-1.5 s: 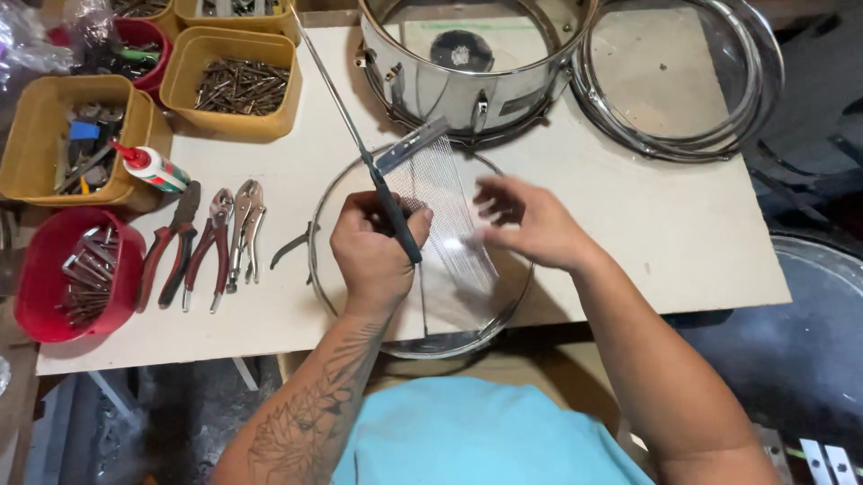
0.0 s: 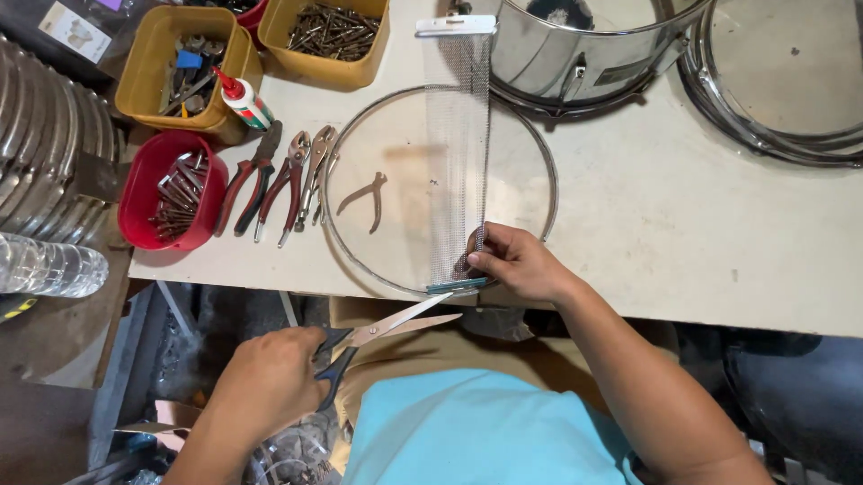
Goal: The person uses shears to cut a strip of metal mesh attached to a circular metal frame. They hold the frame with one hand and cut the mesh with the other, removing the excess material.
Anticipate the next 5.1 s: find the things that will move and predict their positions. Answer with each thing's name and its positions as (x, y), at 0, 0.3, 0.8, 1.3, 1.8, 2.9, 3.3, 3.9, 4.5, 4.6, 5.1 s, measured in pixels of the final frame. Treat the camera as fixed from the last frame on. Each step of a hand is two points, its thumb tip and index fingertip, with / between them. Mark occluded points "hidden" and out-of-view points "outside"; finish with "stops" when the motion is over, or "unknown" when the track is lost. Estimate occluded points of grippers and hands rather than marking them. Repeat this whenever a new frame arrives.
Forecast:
black-handled shears: (367, 333) (367, 330) (357, 316) (273, 219) (232, 186) (405, 177) (414, 152) (426, 136) (417, 133) (417, 132) (428, 130)
clear drumhead with circular metal frame: (440, 193) (439, 191) (431, 177) (412, 95) outside outside outside outside outside outside outside
metal snare wire mesh strip: (457, 155) (459, 183) (458, 135) outside outside outside outside outside outside outside outside
left hand: (318, 384)/(310, 365) (317, 374)/(318, 355) (317, 369)/(317, 335) (300, 290)/(274, 253) (271, 252)/(236, 215) (374, 233)/(353, 184) (349, 198)/(350, 161) (353, 172)/(343, 157) (359, 181)/(343, 156) (348, 175)/(339, 157) (353, 155)/(363, 141)
right hand: (470, 257)/(469, 262) (468, 258)/(471, 263) (469, 232)/(467, 234) (505, 2)/(510, 3) outside (581, 51)/(584, 43) (573, 66)/(576, 63) (569, 69)/(570, 63) (564, 71)/(566, 63) (564, 69)/(565, 63) (556, 80)/(555, 69)

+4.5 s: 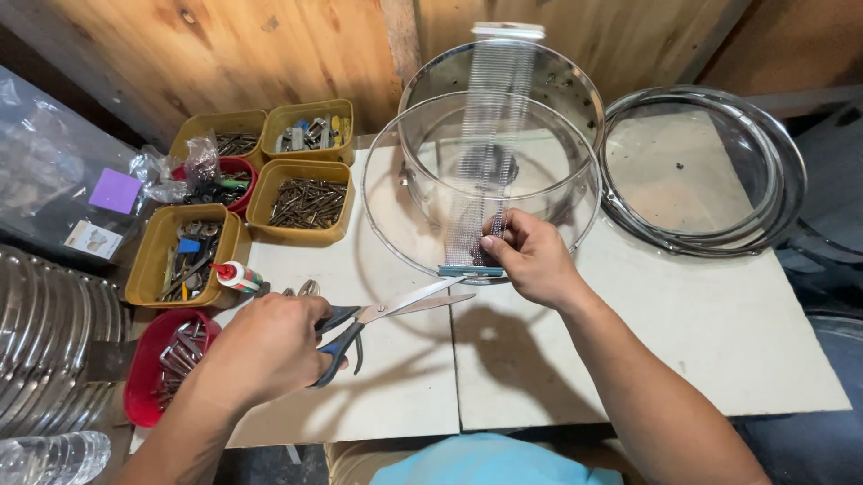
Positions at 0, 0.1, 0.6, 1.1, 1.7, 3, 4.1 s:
black-handled shears: (375, 311) (374, 311) (383, 309) (365, 333) (364, 328) (372, 308) (377, 307)
clear drumhead with circular metal frame: (481, 187) (481, 188) (477, 189) (454, 193) (465, 191) (470, 192) (468, 185)
metal snare wire mesh strip: (491, 148) (476, 142) (478, 153) (467, 149) (456, 150) (467, 152) (475, 157)
left hand: (330, 364)/(316, 342) (321, 362)/(312, 345) (323, 346)/(332, 327) (322, 387)/(313, 353) (319, 380)/(298, 363) (329, 356)/(323, 327) (322, 332)/(336, 319)
right hand: (486, 240)/(485, 235) (485, 240)/(485, 235) (481, 248)/(478, 239) (465, 249)/(466, 247) (471, 252)/(471, 247) (476, 248)/(471, 239) (484, 250)/(482, 239)

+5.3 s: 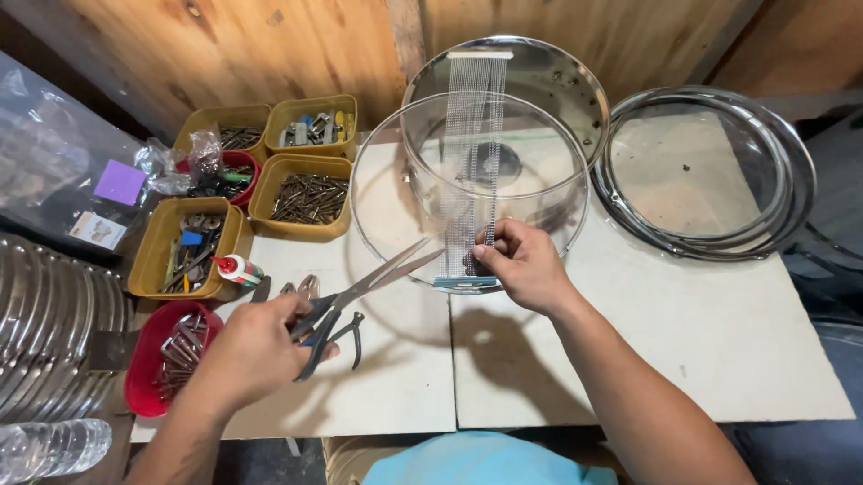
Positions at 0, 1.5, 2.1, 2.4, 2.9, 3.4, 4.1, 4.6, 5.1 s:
black-handled shears: (351, 294) (376, 339) (382, 345) (385, 346) (394, 344) (399, 342) (367, 353) (379, 345) (373, 350)
metal snare wire mesh strip: (473, 164) (490, 134) (493, 134) (488, 133) (493, 132) (479, 141) (503, 133) (531, 129) (527, 130)
left hand: (334, 354)/(314, 322) (325, 391)/(317, 373) (321, 402)/(324, 389) (330, 401)/(331, 390) (349, 403)/(345, 383) (354, 394)/(353, 371) (366, 407)/(338, 385) (386, 396)/(359, 380) (374, 398)/(355, 380)
right hand: (479, 249)/(480, 244) (463, 279)/(486, 254) (459, 276)/(486, 260) (456, 278)/(483, 261) (464, 270)/(491, 251) (464, 275)/(475, 237) (478, 251)/(481, 251) (498, 246)/(500, 253) (503, 235)/(501, 239)

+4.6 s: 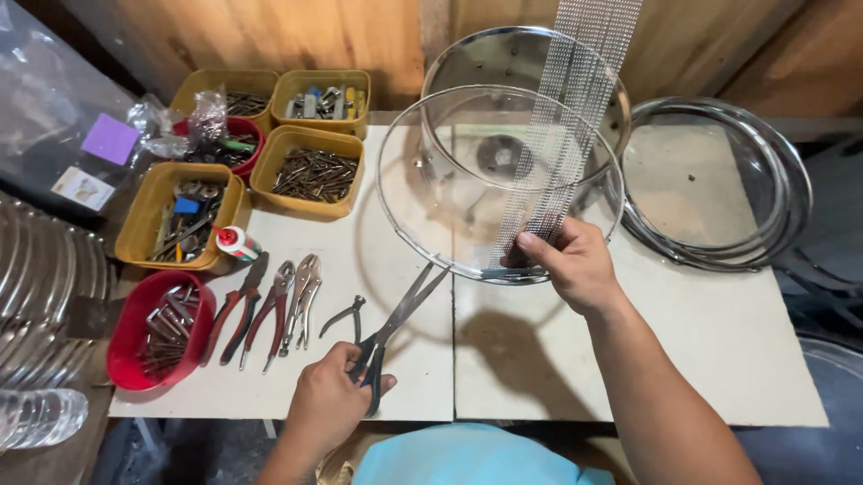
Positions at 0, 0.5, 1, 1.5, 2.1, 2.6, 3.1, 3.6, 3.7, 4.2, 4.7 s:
black-handled shears: (386, 330) (380, 335) (429, 220) (319, 91) (377, 151) (372, 165) (297, 180) (295, 172) (333, 167) (408, 155) (418, 144)
clear drumhead with circular metal frame: (500, 183) (493, 184) (415, 104) (408, 106) (396, 191) (408, 250) (382, 264) (420, 264) (444, 256) (487, 248) (494, 245)
metal snare wire mesh strip: (566, 121) (566, 121) (655, 39) outside (573, 112) (472, 198) (455, 264) (475, 279) (495, 287) (519, 284) (517, 276)
left hand: (391, 381)/(364, 364) (380, 383)/(360, 364) (488, 295)/(428, 240) (446, 185)/(364, 151) (413, 233)/(369, 214) (418, 234)/(385, 216) (363, 253)/(327, 223) (361, 252)/(337, 222) (387, 246)/(362, 215) (439, 218)/(411, 194) (445, 216)/(421, 191)
right hand: (521, 237)/(520, 244) (531, 226)/(526, 231) (545, 96)/(517, 94) outside (442, 118)/(473, 142) (461, 272)/(448, 246) (396, 250)/(450, 158) (414, 240)/(476, 170) (455, 213)/(487, 180) (516, 194)/(523, 194) (523, 176)/(527, 190)

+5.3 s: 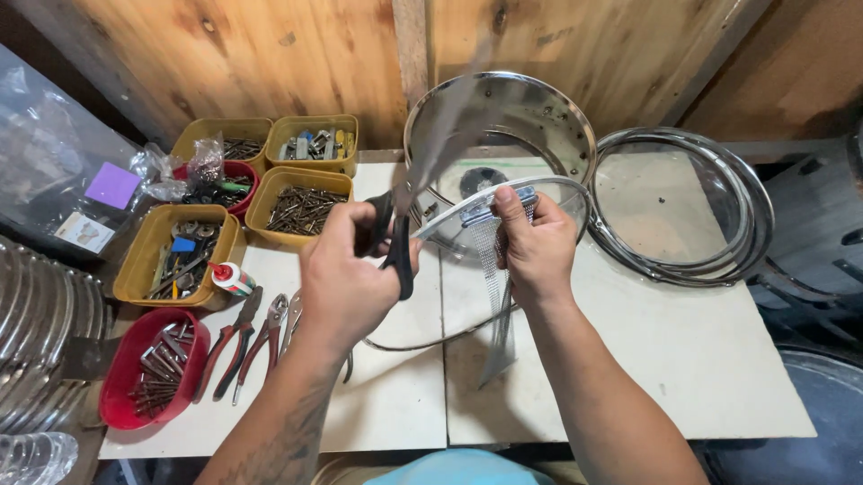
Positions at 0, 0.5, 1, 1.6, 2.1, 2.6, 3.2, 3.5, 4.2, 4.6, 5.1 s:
black-handled shears: (409, 186) (384, 293) (391, 286) (387, 284) (367, 263) (372, 274) (375, 280) (361, 264) (377, 265) (379, 269) (368, 246)
metal snare wire mesh strip: (495, 290) (491, 290) (492, 293) (492, 294) (492, 305) (476, 307) (473, 305) (484, 318) (472, 307) (486, 309) (488, 310)
left hand: (415, 242)/(382, 223) (316, 375)/(307, 343) (331, 367)/(318, 337) (334, 366)/(314, 344) (308, 332)/(305, 311) (319, 347)/(304, 332) (322, 355)/(314, 336) (294, 319)/(300, 313) (331, 328)/(313, 312) (328, 327)/(322, 316) (325, 303)/(306, 281)
right hand: (500, 184)/(500, 211) (501, 186)/(501, 215) (500, 190)/(501, 219) (494, 190)/(496, 224) (505, 195)/(513, 237) (501, 205)/(510, 245) (502, 210)/(495, 251) (503, 214)/(495, 253) (512, 201)/(494, 237) (513, 206)/(517, 245) (511, 198)/(495, 237)

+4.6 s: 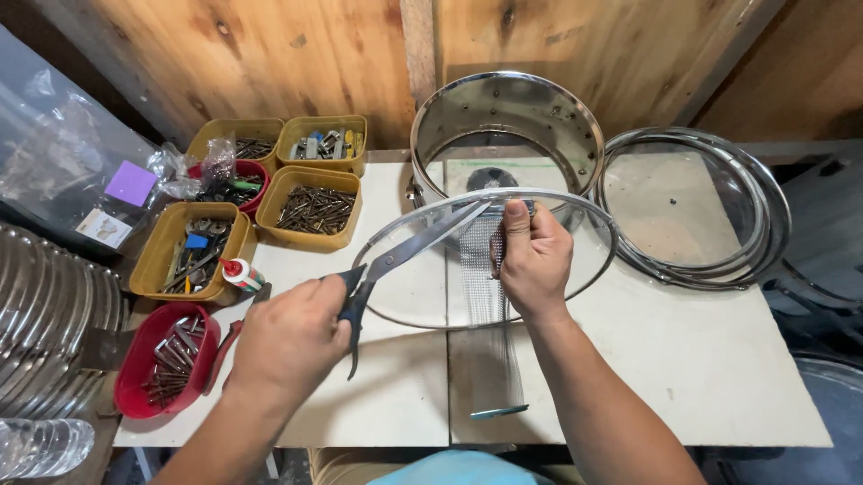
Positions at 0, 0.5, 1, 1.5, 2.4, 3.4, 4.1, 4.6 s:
black-handled shears: (383, 264) (372, 241) (377, 237) (380, 230) (381, 241) (388, 242) (411, 273) (387, 235)
clear drumhead with circular metal frame: (484, 259) (484, 254) (485, 255) (489, 255) (491, 254) stops
left hand: (332, 320)/(327, 309) (329, 296)/(311, 274) (318, 290)/(322, 273) (325, 288)/(318, 264) (358, 301)/(340, 285) (340, 300)/(333, 286) (365, 327)/(362, 322) (338, 281)/(335, 265)
right hand: (516, 202)/(520, 242) (513, 194)/(497, 234) (525, 196)/(509, 229) (528, 201)/(512, 233) (524, 202)/(510, 234) (530, 200)/(516, 229) (528, 208)/(533, 248) (526, 203)/(509, 235)

